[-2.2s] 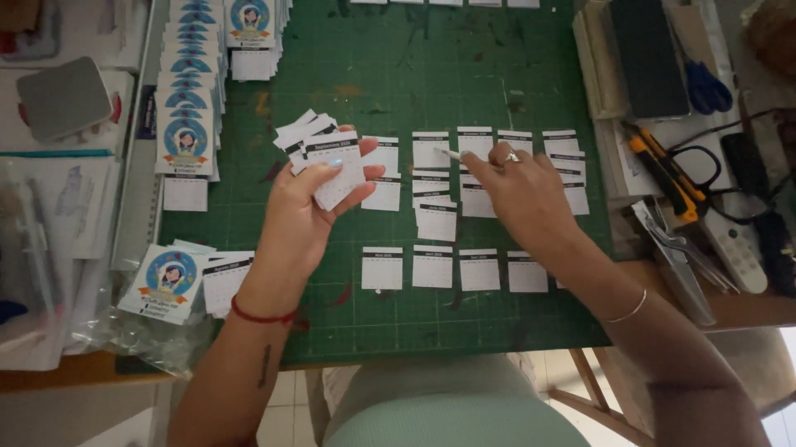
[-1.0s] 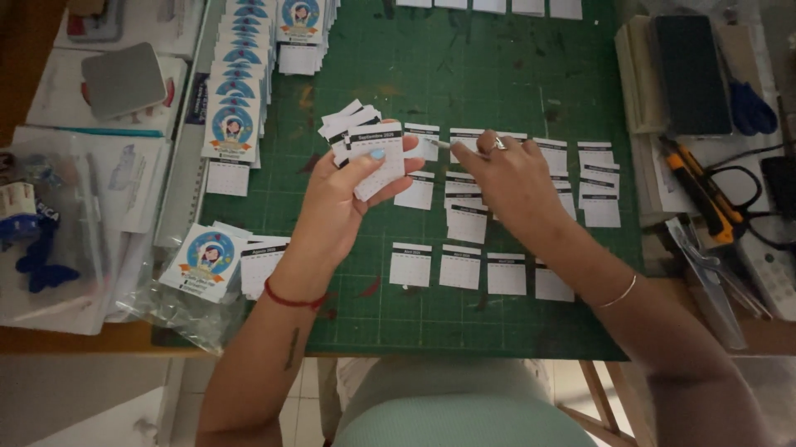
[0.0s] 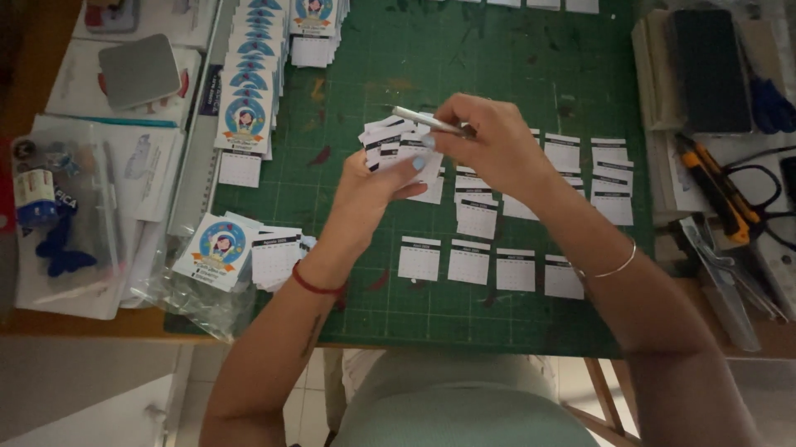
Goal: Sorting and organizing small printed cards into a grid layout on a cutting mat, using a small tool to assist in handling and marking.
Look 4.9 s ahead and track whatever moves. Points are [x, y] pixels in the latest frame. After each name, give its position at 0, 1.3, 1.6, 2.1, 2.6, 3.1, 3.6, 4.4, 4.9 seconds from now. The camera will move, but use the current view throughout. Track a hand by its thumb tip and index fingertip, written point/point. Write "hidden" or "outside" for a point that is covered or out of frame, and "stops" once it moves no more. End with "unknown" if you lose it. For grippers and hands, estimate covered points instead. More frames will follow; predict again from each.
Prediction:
stack of small calendar cards: [392, 147] [420, 222] [422, 221] [428, 221] [428, 213] [401, 157] [445, 187] [472, 235] [472, 238]
silver craft knife: [429, 120] [447, 120] [436, 131] [432, 137] [433, 139] [460, 144] [526, 108] [498, 127] [477, 139]
small white calendar card: hidden hidden hidden hidden hidden [433, 177] [505, 142] [484, 158] [475, 164]
left hand: [421, 160]/[417, 143] [412, 229]/[433, 217] [413, 231]/[433, 221] [418, 231]/[440, 219] [426, 227]/[446, 209] [425, 172]/[420, 164] [457, 199]/[457, 195] [467, 238]/[484, 226] [468, 239]/[480, 233]
right hand: [433, 140]/[436, 133] [456, 139]/[452, 129] [447, 144]/[440, 135] [442, 150]/[439, 143] [440, 152]/[441, 144] [460, 160]/[452, 159] [530, 132]/[524, 129] [508, 146]/[496, 139] [486, 150]/[482, 144]

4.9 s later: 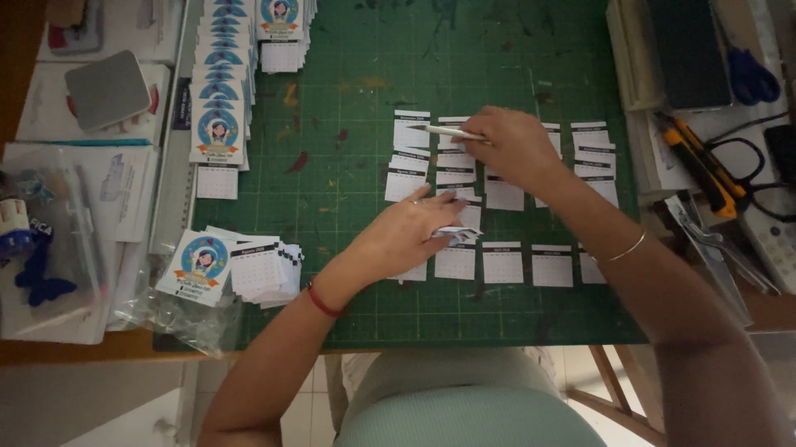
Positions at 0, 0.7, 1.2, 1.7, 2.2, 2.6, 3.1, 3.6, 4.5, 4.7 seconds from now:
stack of small calendar cards: [456, 235] [444, 226] [461, 182] [479, 180] [453, 170] [345, 224] [305, 298] [309, 310] [376, 297] [353, 295]
silver craft knife: [455, 133] [521, 107] [493, 159] [510, 145] [510, 148] [510, 175] [420, 257] [407, 256] [451, 275] [501, 241]
small white calendar card: hidden hidden [470, 192] [493, 189] [491, 169] [484, 203] [419, 285] [400, 281] stops
small white calendar card: hidden hidden hidden hidden hidden [363, 232] [316, 300] [325, 311] [419, 290] [463, 267]
left hand: [452, 236]/[464, 229] [449, 233]/[459, 223] [499, 188]/[502, 173] [511, 189]/[525, 173] [479, 187]/[486, 163] [370, 228]/[379, 201] [313, 305]/[325, 264] [325, 319]/[340, 291] [404, 310]/[411, 291] [382, 302]/[390, 282]
right hand: [465, 143]/[461, 138] [523, 122]/[515, 120] [500, 176]/[495, 171] [515, 171]/[512, 162] [514, 155]/[522, 171] [516, 188]/[505, 184] [432, 268]/[421, 267] [417, 265]/[405, 244] [437, 285]/[440, 273] [492, 259]/[489, 263]

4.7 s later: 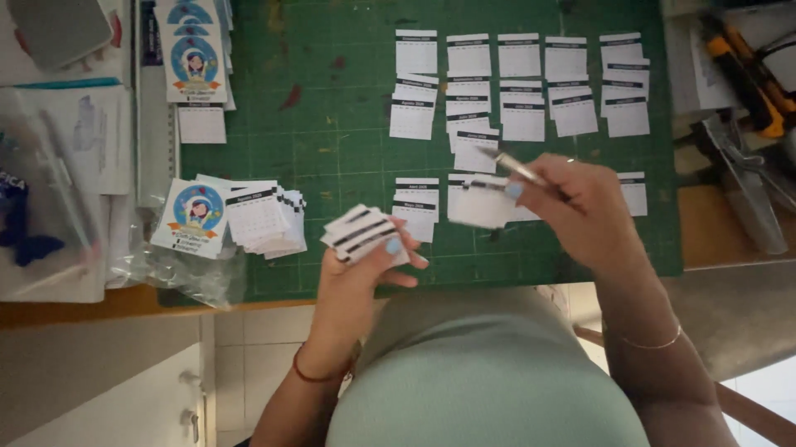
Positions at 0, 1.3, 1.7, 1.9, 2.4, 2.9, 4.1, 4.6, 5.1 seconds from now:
stack of small calendar cards: [364, 238] [370, 272] [426, 263] [458, 258] [445, 251] [501, 242] [507, 232] [541, 226] [525, 223]
silver craft knife: [525, 171] [474, 186] [518, 213] [557, 214] [528, 188] [573, 235] [601, 181] [614, 234] [730, 204]
small white calendar card: [481, 204] [462, 214] stops
small white calendar card: hidden [421, 244] [478, 238] [527, 231] [519, 213] [523, 206] stops
small white calendar card: hidden hidden hidden hidden [451, 263] [522, 257] [565, 215] [576, 211] [576, 211]
small white calendar card: hidden hidden hidden hidden hidden hidden [528, 236] [572, 241] [675, 215]
left hand: [396, 244]/[404, 223] [383, 283]/[404, 251] [437, 276]/[459, 245] [471, 273]/[493, 245] [458, 270]/[474, 230] [520, 266]/[533, 242] [523, 244]/[533, 227] [564, 250]/[572, 230] [543, 236]/[543, 229]
right hand: [514, 192]/[511, 197] [478, 196]/[492, 195] [510, 221]/[501, 206] [551, 223]/[549, 222] [532, 200]/[548, 196] [559, 243]/[554, 218] [591, 191]/[609, 180] [583, 232]/[590, 230] [707, 202]/[693, 214]

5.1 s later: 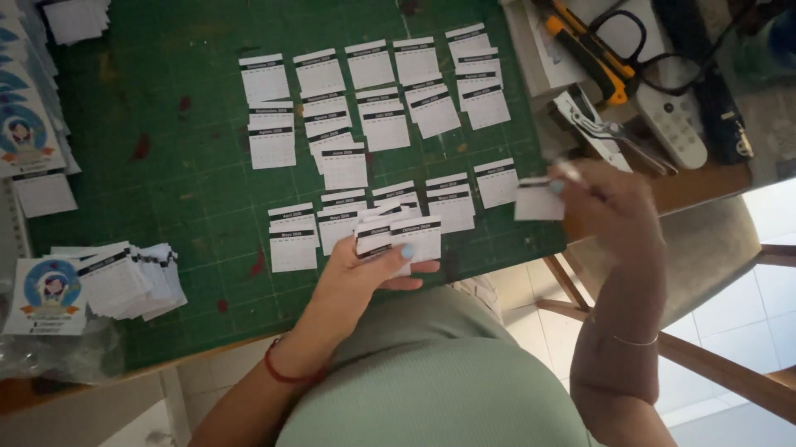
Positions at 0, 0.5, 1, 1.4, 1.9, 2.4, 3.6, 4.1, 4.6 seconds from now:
stack of small calendar cards: [396, 236] [399, 231] [389, 246] [393, 248] [392, 251] [396, 254] [278, 230] [283, 201] [282, 197]
silver craft knife: [582, 181] [515, 168] [453, 278] [460, 274] [477, 263] [529, 239] [367, 51] [284, 30] [288, 43]
small white calendar card: [540, 200] [507, 195] stops
small white calendar card: [418, 240] [420, 235] [423, 250] [426, 257] [438, 257] [475, 232] [338, 104] [276, 70] [274, 78]
left hand: [411, 247]/[419, 237] [410, 251]/[419, 225] [414, 264]/[423, 241] [414, 268]/[425, 245] [415, 271]/[425, 246] [406, 272]/[418, 248] [270, 237]/[293, 211] [274, 209]/[290, 214] [269, 207]/[280, 216]
right hand: [564, 183]/[555, 196] [512, 184]/[532, 153] [428, 247]/[435, 226] [444, 245]/[444, 249] [459, 232]/[447, 231] [499, 209]/[494, 205] [369, 75]/[362, 68] [299, 45]/[299, 42] [303, 62]/[292, 53]

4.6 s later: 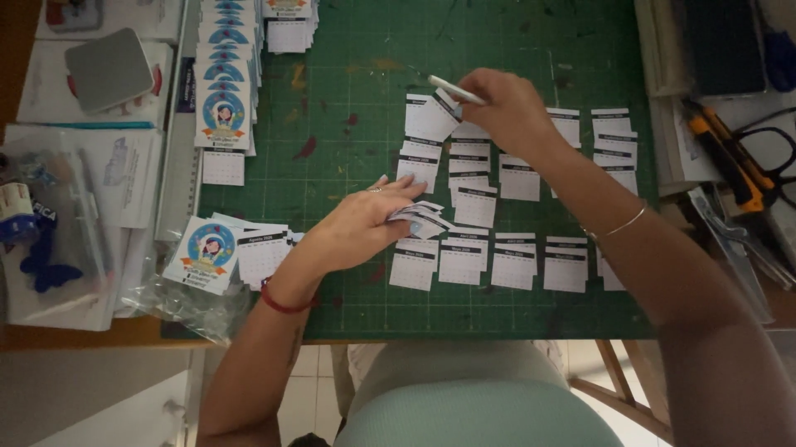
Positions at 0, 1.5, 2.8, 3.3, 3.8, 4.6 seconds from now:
stack of small calendar cards: [420, 220] [405, 167] [464, 215] [464, 215] [464, 217] [469, 186]
silver craft knife: [456, 91] [459, 120] [513, 77] [503, 80] [483, 101] [536, 94]
small white calendar card: hidden [431, 166] [484, 106] [480, 113] [470, 117] [470, 117]
left hand: [408, 226]/[411, 235] [426, 176]/[434, 162] [460, 224]/[462, 226] [459, 223]/[462, 225] [463, 223]/[471, 225] [475, 203]/[491, 199]
right hand: [464, 109]/[456, 99] [470, 141]/[463, 147] [511, 101]/[508, 95] [508, 108]/[501, 102] [490, 124]/[483, 116] [543, 120]/[534, 135]

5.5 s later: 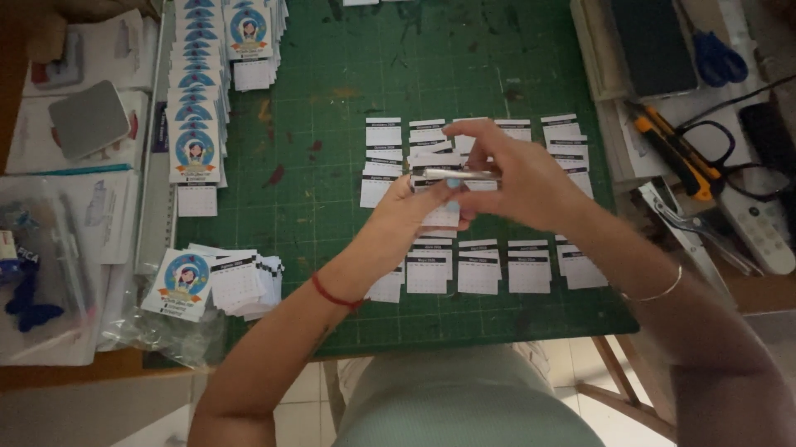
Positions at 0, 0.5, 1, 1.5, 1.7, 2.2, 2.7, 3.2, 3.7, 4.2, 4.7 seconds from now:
stack of small calendar cards: [435, 199] [435, 188] [431, 186] [313, 226] [271, 268] [267, 297] [270, 297] [305, 298] [382, 301] [382, 319] [326, 311]
silver craft knife: [456, 175] [466, 156] [469, 152] [475, 216] [419, 271] [388, 312] [368, 317] [435, 316] [437, 299] [468, 298] [434, 306]
small white calendar card: [440, 204] [450, 186] [452, 182] [451, 236] [417, 293] [385, 333] [380, 326] stops
small white calendar card: hidden hidden hidden [324, 236] [282, 275] [277, 301] [281, 301] [316, 303] [413, 302] [434, 304] [428, 323]
left hand: [455, 181]/[468, 180] [455, 189]/[470, 172] [457, 191]/[464, 174] [329, 234]/[346, 211] [280, 265]/[294, 237] [269, 301]/[287, 261] [284, 299]/[296, 274] [322, 306]/[331, 287] [397, 312]/[405, 294] [407, 332]/[414, 316] [340, 318]/[340, 296]
right hand: [461, 201]/[448, 133] [475, 174]/[465, 135] [475, 166]/[477, 163] [474, 225]/[462, 213] [425, 279]/[425, 282] [393, 318]/[387, 314] [384, 314]/[379, 305] [416, 282]/[402, 275] [436, 293]/[429, 292] [470, 302]/[454, 283] [439, 311]/[450, 305]

